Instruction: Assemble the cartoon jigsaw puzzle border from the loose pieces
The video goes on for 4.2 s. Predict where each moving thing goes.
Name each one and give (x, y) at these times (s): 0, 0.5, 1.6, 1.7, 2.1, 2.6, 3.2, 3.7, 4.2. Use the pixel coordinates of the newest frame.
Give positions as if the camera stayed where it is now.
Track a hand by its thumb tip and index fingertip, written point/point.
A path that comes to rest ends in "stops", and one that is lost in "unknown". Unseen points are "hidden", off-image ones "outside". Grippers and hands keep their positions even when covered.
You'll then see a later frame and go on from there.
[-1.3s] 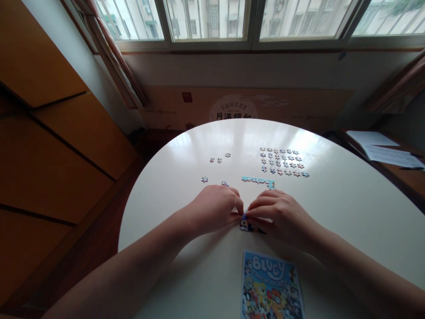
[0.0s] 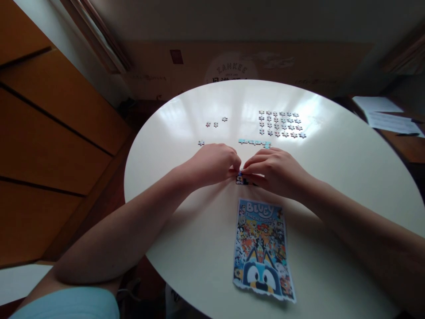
left hand: (234, 172)/(235, 176) (235, 172)/(237, 176) (236, 169)/(237, 172) (236, 168)/(237, 172) (235, 168)/(237, 171) (234, 167)/(237, 170) (235, 167)/(236, 169) (238, 169)/(236, 169) (235, 169)/(227, 171)

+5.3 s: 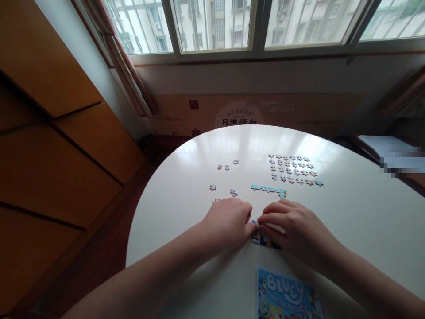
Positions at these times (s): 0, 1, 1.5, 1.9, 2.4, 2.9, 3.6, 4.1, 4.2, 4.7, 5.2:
blue and white puzzle piece: (254, 222) (253, 222) (254, 223) (254, 223) (254, 222) (258, 226) (263, 209) stops
left hand: (255, 225)/(245, 228) (254, 225)/(245, 229) (253, 225)/(244, 228) (253, 225)/(244, 228) (252, 224)/(245, 226) (253, 223)/(246, 226) (260, 223)/(249, 224) (258, 211)/(248, 214) (254, 203)/(246, 206) (235, 181)/(234, 181) (230, 189)/(229, 186)
right hand: (262, 225)/(260, 231) (262, 225)/(255, 230) (262, 225)/(258, 232) (264, 224)/(258, 230) (266, 223)/(259, 228) (267, 224)/(259, 224) (273, 208)/(267, 206) (286, 207)/(281, 206) (289, 206)/(285, 205) (306, 197)/(301, 197) (324, 202)/(322, 200)

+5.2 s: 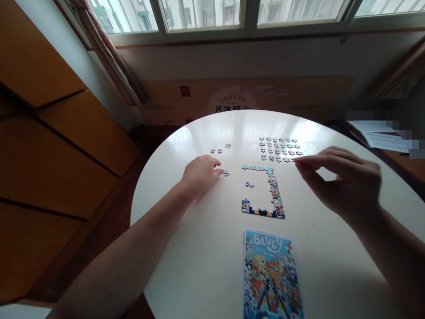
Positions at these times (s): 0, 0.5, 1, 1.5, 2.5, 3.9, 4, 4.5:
purple and blue puzzle piece: (226, 173) (224, 173) (254, 178) (253, 183) (247, 191) (250, 192) (249, 193) (249, 196)
left hand: (221, 170)/(220, 167) (225, 172)/(224, 171) (253, 180)/(249, 181) (255, 193)/(255, 194) (248, 192)/(246, 197) (249, 194)/(247, 197) (249, 194)/(247, 197) (238, 199)/(232, 198)
right hand: (299, 170)/(295, 167) (283, 179)/(279, 179) (259, 187)/(257, 186) (256, 185)/(252, 186) (251, 191)/(247, 191) (257, 198)/(252, 199) stops

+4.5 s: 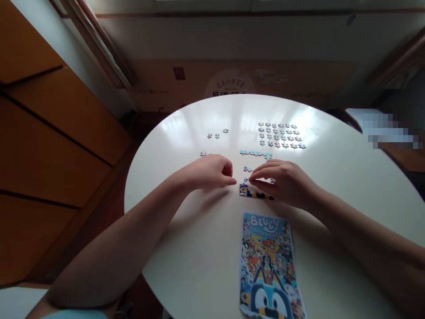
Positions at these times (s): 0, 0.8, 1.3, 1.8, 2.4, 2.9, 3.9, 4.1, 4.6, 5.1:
left hand: (235, 183)/(229, 183) (242, 184)/(229, 183) (241, 181)/(227, 183) (240, 180)/(227, 182) (241, 178)/(229, 182) (244, 197)/(235, 187) (235, 178)/(236, 180) (235, 176)/(236, 179) (239, 168)/(233, 177) (237, 167)/(230, 175)
right hand: (254, 183)/(250, 185) (249, 184)/(245, 188) (249, 187)/(245, 192) (248, 187)/(245, 191) (248, 187)/(246, 191) (252, 183)/(252, 187) (284, 172)/(289, 180) (278, 163)/(292, 175) (290, 139)/(288, 165) (289, 144)/(289, 165)

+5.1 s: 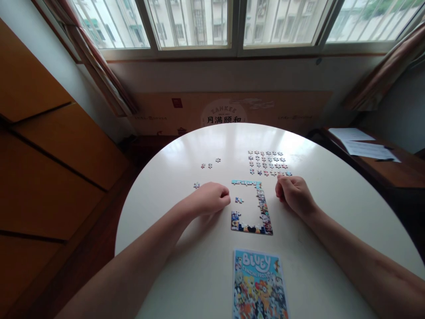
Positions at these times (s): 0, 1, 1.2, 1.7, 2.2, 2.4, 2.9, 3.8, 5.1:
left hand: (230, 199)/(224, 207) (225, 184)/(216, 192) (228, 180)/(214, 189) (228, 168)/(223, 189) (219, 171)/(222, 187) (218, 169)/(222, 185) (220, 165)/(220, 188) (219, 166)/(218, 189) (219, 167)/(217, 190)
right hand: (277, 176)/(279, 196) (285, 169)/(283, 189) (284, 169)/(281, 188) (288, 165)/(284, 186) (290, 165)/(285, 185) (290, 165)/(285, 186) (290, 166)/(285, 186) (295, 166)/(287, 187) (294, 167)/(288, 187)

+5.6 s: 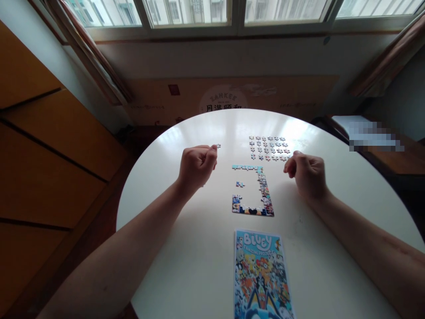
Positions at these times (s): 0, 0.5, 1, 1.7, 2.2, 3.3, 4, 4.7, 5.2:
blue and white puzzle piece: (240, 184) (240, 184) (240, 184) (242, 185) (211, 160) hidden hidden hidden hidden
multicolored puzzle piece: (203, 184) (203, 184) (203, 184) (203, 184) (203, 184) (201, 185) (215, 185) (222, 186) (236, 188)
left hand: (215, 147)/(212, 172) (204, 140)/(205, 154) (233, 181)/(237, 180) (239, 185)/(241, 185) (208, 164)/(208, 164) (197, 186)/(199, 183) (209, 179)/(214, 179) (218, 188)/(219, 187) (231, 190)/(233, 190)
right hand: (294, 150)/(288, 172) (260, 179)/(254, 183) (252, 187)/(245, 188) (251, 188)/(246, 189) (257, 183)/(252, 185) (259, 181)/(255, 186) (259, 182)/(255, 187) (259, 183)/(256, 189) (253, 192)/(245, 188)

